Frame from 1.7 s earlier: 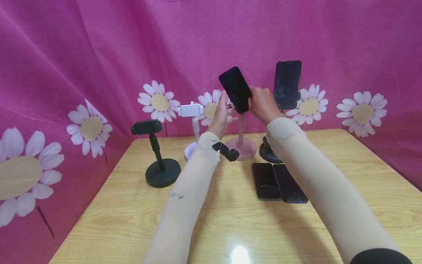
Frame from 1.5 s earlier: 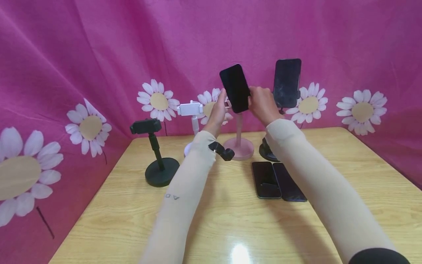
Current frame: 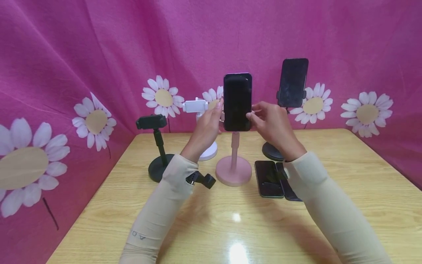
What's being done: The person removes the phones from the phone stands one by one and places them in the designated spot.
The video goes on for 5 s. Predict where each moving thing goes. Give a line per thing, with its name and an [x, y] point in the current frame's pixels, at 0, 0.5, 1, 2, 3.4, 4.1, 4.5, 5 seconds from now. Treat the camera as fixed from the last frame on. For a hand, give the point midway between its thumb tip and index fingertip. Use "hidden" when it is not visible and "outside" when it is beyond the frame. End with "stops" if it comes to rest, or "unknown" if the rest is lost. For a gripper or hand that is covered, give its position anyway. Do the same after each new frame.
purple-edged smartphone: [237, 102] [235, 111] [235, 119] [234, 122] [235, 119] [233, 122] [232, 122] [236, 124]
pink phone stand: [235, 148] [233, 158] [230, 167] [232, 172] stops
left hand: [226, 102] [225, 118] [225, 132] [224, 137] [224, 137] [217, 140] stops
right hand: [249, 114] [248, 124] [247, 133] [244, 124] [233, 105] stops

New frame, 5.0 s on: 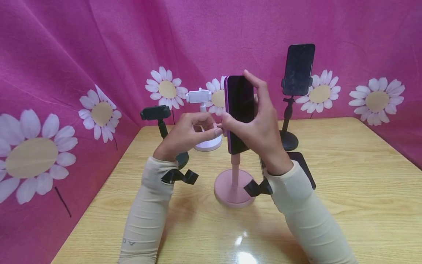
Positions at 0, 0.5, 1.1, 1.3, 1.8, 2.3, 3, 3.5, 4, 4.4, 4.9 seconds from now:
purple-edged smartphone: [239, 114] [241, 115] [236, 116] [240, 113] [277, 104] [308, 127] [322, 157] [322, 163] [321, 168] stops
right hand: [235, 97] [238, 97] [234, 97] [241, 94] [281, 85] [298, 111] [313, 147] [314, 156] [315, 160] stops

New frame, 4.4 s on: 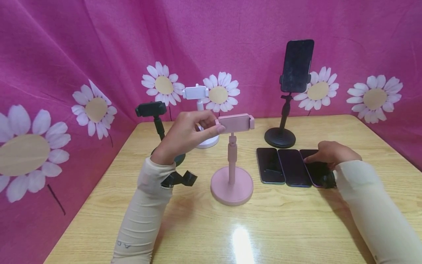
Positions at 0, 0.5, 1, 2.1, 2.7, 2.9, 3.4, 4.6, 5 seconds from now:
pink phone stand: [232, 157] [232, 157] [219, 149] [197, 137] [195, 135] stops
left hand: [224, 131] [223, 130] [209, 121] [188, 106] [185, 104] [185, 104] [200, 96] [284, 79] [282, 77]
right hand: [309, 158] [309, 158] [309, 158] [309, 158] [309, 158] [309, 158] [308, 143] [303, 75] [302, 77]

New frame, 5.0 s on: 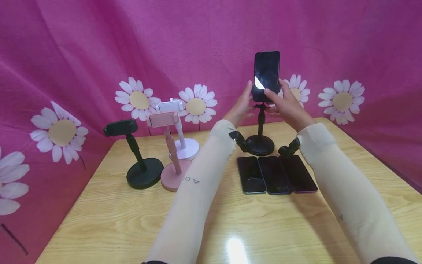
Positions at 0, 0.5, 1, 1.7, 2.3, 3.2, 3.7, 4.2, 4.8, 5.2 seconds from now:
black smartphone: [266, 76] [260, 71] [238, 71] [211, 112] [206, 139] [207, 138] [201, 138] [196, 140] stops
black ball-joint phone stand: [261, 119] [251, 115] [235, 124] [215, 167] [214, 194] [214, 192] stops
left hand: [254, 86] [246, 82] [227, 85] [202, 133] [200, 158] [197, 156] [196, 154] [197, 157] [192, 161] [189, 163]
right hand: [272, 86] [264, 82] [248, 88] [227, 131] [225, 157] [222, 159] [210, 121] [198, 120] stops

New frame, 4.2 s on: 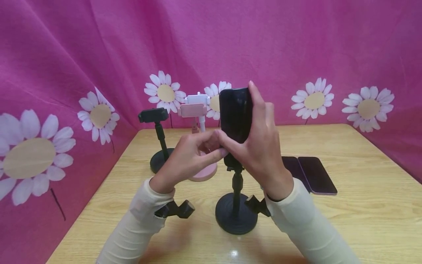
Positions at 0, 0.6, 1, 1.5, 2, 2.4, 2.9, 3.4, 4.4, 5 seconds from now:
black smartphone: [237, 127] [237, 128] [239, 127] [244, 130] [240, 133] [237, 136] [242, 134] [286, 114] [245, 149] [246, 171]
left hand: [228, 147] [222, 150] [220, 151] stops
right hand: [235, 111] [237, 110] [238, 110] [240, 110] [237, 113] [234, 116] [240, 114] [296, 92] [242, 133] [240, 164]

